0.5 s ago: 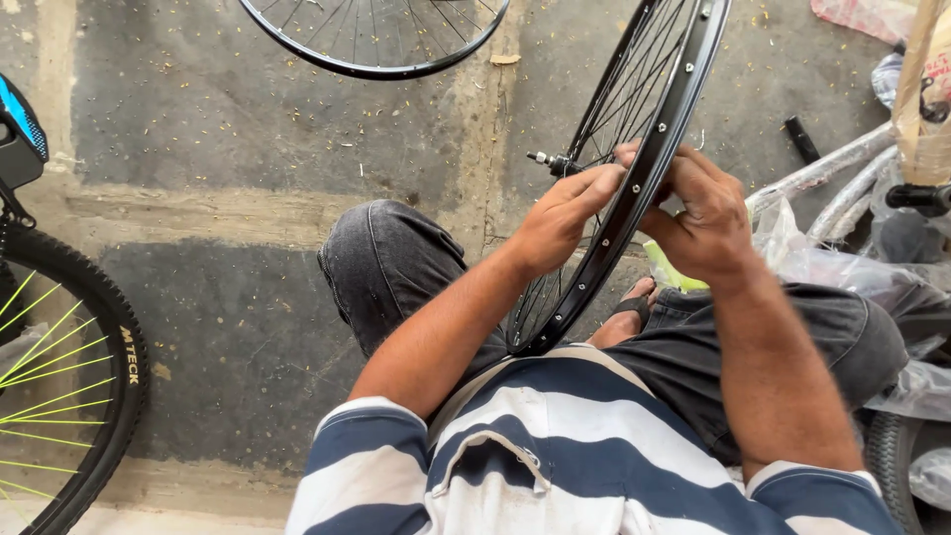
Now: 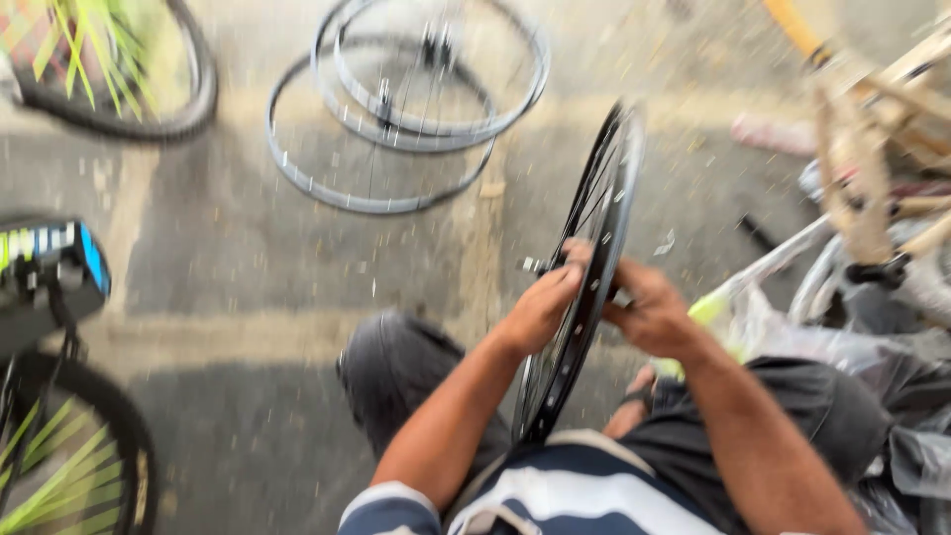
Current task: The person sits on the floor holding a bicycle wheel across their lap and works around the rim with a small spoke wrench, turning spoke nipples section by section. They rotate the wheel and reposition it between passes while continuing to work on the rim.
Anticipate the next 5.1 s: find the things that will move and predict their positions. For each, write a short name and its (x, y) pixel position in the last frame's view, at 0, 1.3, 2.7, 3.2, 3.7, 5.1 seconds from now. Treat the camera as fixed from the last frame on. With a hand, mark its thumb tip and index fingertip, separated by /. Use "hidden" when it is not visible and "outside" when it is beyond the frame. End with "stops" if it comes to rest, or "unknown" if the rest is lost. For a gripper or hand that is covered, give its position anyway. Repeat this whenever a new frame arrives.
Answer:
small metal spoke wrench: (618, 297) (588, 285) (573, 290) (586, 286) hidden hidden
left hand: (571, 273)/(601, 272) (578, 291)/(611, 285) (587, 346)/(523, 253) (593, 347)/(524, 258) (604, 344)/(527, 257) (609, 337)/(532, 247)
right hand: (594, 309)/(583, 258) (598, 309)/(600, 267) (580, 262)/(548, 259) (548, 277)/(570, 259) (599, 283)/(574, 260) (601, 285)/(593, 258)

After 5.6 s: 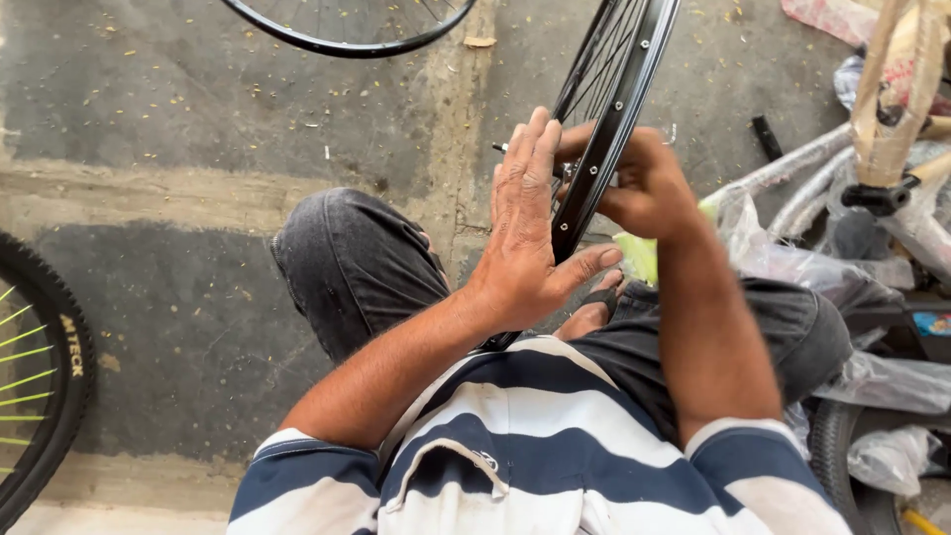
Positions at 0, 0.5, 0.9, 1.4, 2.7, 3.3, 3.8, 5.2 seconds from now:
small metal spoke wrench: (569, 172) (579, 157) (576, 158) hidden (610, 119) hidden hidden (591, 168)
left hand: (613, 254)/(545, 130) (610, 258)/(541, 131) (553, 160)/(595, 140) (575, 159)/(610, 157) (551, 304)/(557, 238) (577, 253)/(579, 140) (580, 263)/(562, 143) (554, 195)/(586, 163)
right hand: (562, 190)/(562, 156) (606, 200)/(579, 153) (578, 175)/(611, 151) (589, 186)/(607, 144) (660, 121)/(644, 112) (630, 160)/(615, 122) (593, 189)/(609, 167) (584, 177)/(620, 171)

